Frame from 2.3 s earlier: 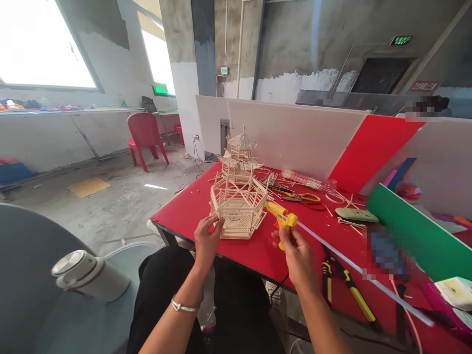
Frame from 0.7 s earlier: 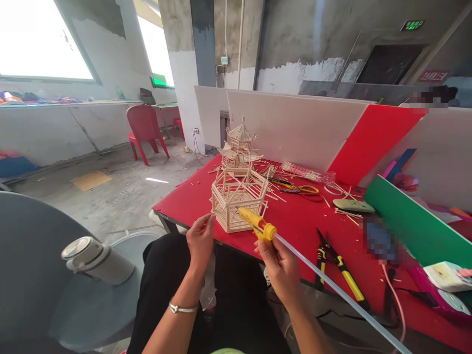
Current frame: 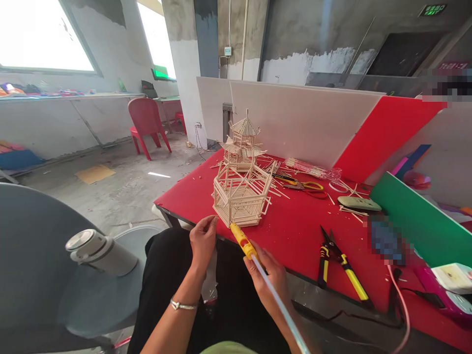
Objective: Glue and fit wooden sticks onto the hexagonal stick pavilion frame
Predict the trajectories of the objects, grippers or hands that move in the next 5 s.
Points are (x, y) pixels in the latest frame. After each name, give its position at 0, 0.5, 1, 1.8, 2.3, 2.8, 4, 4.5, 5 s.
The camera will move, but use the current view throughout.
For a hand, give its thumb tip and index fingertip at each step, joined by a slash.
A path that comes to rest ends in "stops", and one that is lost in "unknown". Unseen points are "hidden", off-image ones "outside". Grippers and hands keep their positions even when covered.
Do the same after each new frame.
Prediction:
yellow hot glue gun: (244, 243) (233, 250) (227, 250) (236, 244) (251, 225) (252, 227) (278, 239) (248, 228) (253, 219)
hexagonal wooden stick frame: (242, 196) (242, 196) (242, 196) (242, 196) (242, 196) (242, 196) (257, 191) (258, 194) (258, 195)
left hand: (216, 218)/(217, 217) (212, 219)/(213, 218) (204, 220)/(207, 218) (208, 222)/(211, 221) (213, 222)/(216, 221) (214, 223)/(217, 222) (266, 219)/(270, 222) (248, 224)/(252, 225) (236, 206)/(238, 204)
right hand: (248, 260)/(247, 242) (238, 264)/(240, 245) (231, 265)/(234, 245) (239, 259)/(244, 240) (254, 236)/(257, 229) (253, 241)/(257, 231) (282, 262)/(285, 246) (256, 244)/(258, 226) (259, 237)/(260, 217)

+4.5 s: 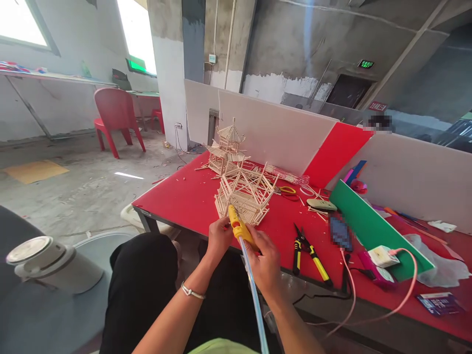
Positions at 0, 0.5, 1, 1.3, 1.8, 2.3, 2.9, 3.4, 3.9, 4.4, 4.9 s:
yellow hot glue gun: (238, 225) (244, 216) (246, 226) (262, 237) (254, 246) (213, 221) (205, 211) (208, 216) (211, 226) (217, 234) (222, 227)
left hand: (236, 224)/(239, 225) (225, 207)/(226, 204) (228, 207)/(229, 206) (230, 205)/(231, 206) (211, 212)/(212, 206) (205, 209)/(204, 208) (199, 210)/(198, 208) (200, 209)/(199, 209) (198, 209)/(198, 209) (201, 210)/(199, 210) (211, 209)/(209, 208)
right hand: (246, 239)/(247, 223) (249, 231)/(251, 214) (251, 241)/(251, 224) (265, 252)/(265, 239) (257, 255)/(258, 242) (218, 231)/(221, 216) (210, 220)/(213, 208) (214, 227)/(216, 214) (217, 236)/(220, 222) (224, 244)/(227, 230) (228, 239)/(230, 225)

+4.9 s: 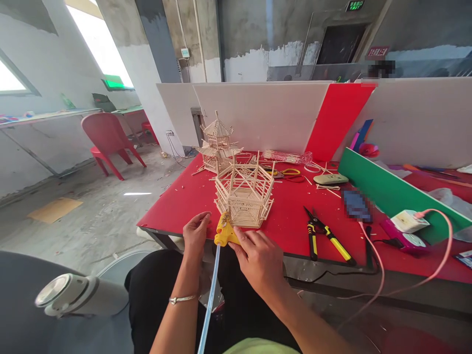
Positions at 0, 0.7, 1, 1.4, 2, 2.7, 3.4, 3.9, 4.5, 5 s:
yellow hot glue gun: (224, 232) (230, 238) (229, 237) (236, 234) (265, 231) (280, 225) (267, 216) (273, 209) (270, 212) (255, 223)
hexagonal wooden stick frame: (245, 195) (245, 195) (245, 195) (245, 195) (245, 195) (245, 194) (228, 194) stops
left hand: (211, 214)/(210, 213) (212, 213)/(211, 212) (218, 212)/(216, 211) (218, 213)/(216, 212) (223, 210)/(220, 210) (232, 211)/(232, 210) (235, 218)/(233, 210) (201, 218)/(195, 211) (207, 212)/(205, 207) (207, 210)/(208, 208)
right hand: (232, 243)/(232, 228) (240, 248)/(240, 232) (239, 247)/(238, 230) (245, 244)/(244, 227) (273, 245)/(272, 227) (289, 239)/(285, 228) (269, 222)/(269, 215) (275, 218)/(276, 212) (273, 222)/(274, 215) (261, 230)/(258, 226)

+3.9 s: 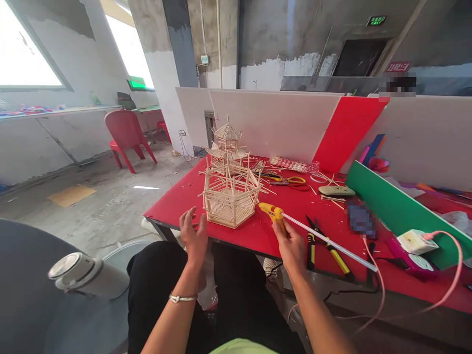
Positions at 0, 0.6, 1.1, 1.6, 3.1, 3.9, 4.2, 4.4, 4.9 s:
yellow hot glue gun: (274, 213) (270, 216) (254, 224) (262, 226) (279, 218) (262, 234) (245, 227) (241, 227) (228, 241)
left hand: (203, 215)/(198, 207) (210, 209)/(208, 205) (210, 207)/(211, 206) (213, 209)/(215, 209) (227, 223)/(224, 213) (223, 223)/(220, 215) (219, 223)/(219, 218) (219, 224)/(220, 220) (213, 224)/(215, 220)
right hand: (274, 222)/(277, 217) (272, 226)/(274, 219) (259, 232)/(257, 228) (267, 235)/(266, 229) (283, 234)/(284, 223) (266, 248)/(267, 233) (252, 239)/(252, 228) (245, 239)/(246, 227) (236, 253)/(235, 237)

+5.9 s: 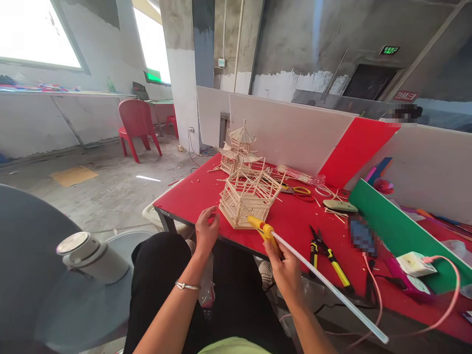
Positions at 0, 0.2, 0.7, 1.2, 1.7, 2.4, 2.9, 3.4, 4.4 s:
yellow hot glue gun: (263, 229) (274, 232) (284, 229) (296, 210) (249, 240) (243, 237) (240, 239) (251, 233) (271, 241)
hexagonal wooden stick frame: (249, 198) (249, 198) (248, 199) (244, 197) (249, 195) (249, 195) (249, 195) (249, 195) (259, 204)
left hand: (218, 214)/(218, 207) (215, 203)/(218, 197) (224, 194)/(224, 195) (232, 207)/(232, 205) (213, 207)/(213, 206) (215, 213)/(214, 213) (216, 214)/(216, 214) (223, 192)/(222, 189) (241, 206)/(240, 209)
right hand: (266, 243)/(266, 233) (278, 243)/(277, 236) (289, 239)/(286, 235) (298, 220)/(295, 218) (257, 251)/(255, 237) (250, 249)/(249, 234) (247, 249)/(247, 235) (257, 245)/(258, 229) (277, 257)/(274, 245)

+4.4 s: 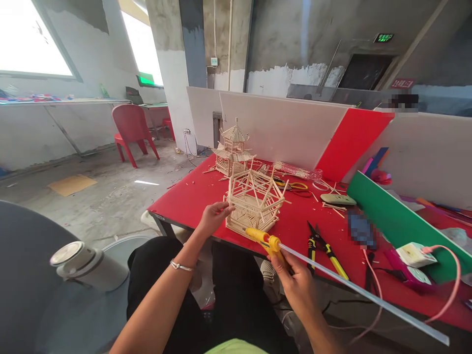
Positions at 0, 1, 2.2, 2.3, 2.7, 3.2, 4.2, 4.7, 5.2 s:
yellow hot glue gun: (266, 241) (278, 244) (279, 220) (280, 221) (288, 214) (280, 217) (291, 206) (277, 210) (280, 207)
hexagonal wooden stick frame: (254, 204) (257, 196) (245, 182) (242, 182) (237, 180) (234, 180) (231, 177) (229, 178) (222, 178)
left hand: (234, 207)/(235, 210) (247, 191)/(244, 200) (231, 168)/(228, 179) (229, 168)/(226, 179) (223, 168)/(220, 178) (221, 168)/(218, 176) (209, 166)/(207, 170) (209, 168)/(207, 173) (199, 169)/(197, 171)
right hand: (273, 258)/(270, 245) (283, 258)/(281, 242) (288, 239)/(287, 221) (287, 239)/(287, 221) (295, 233)/(287, 220) (288, 235)/(282, 220) (298, 221)/(291, 210) (284, 225)/(281, 213) (288, 222)/(283, 210)

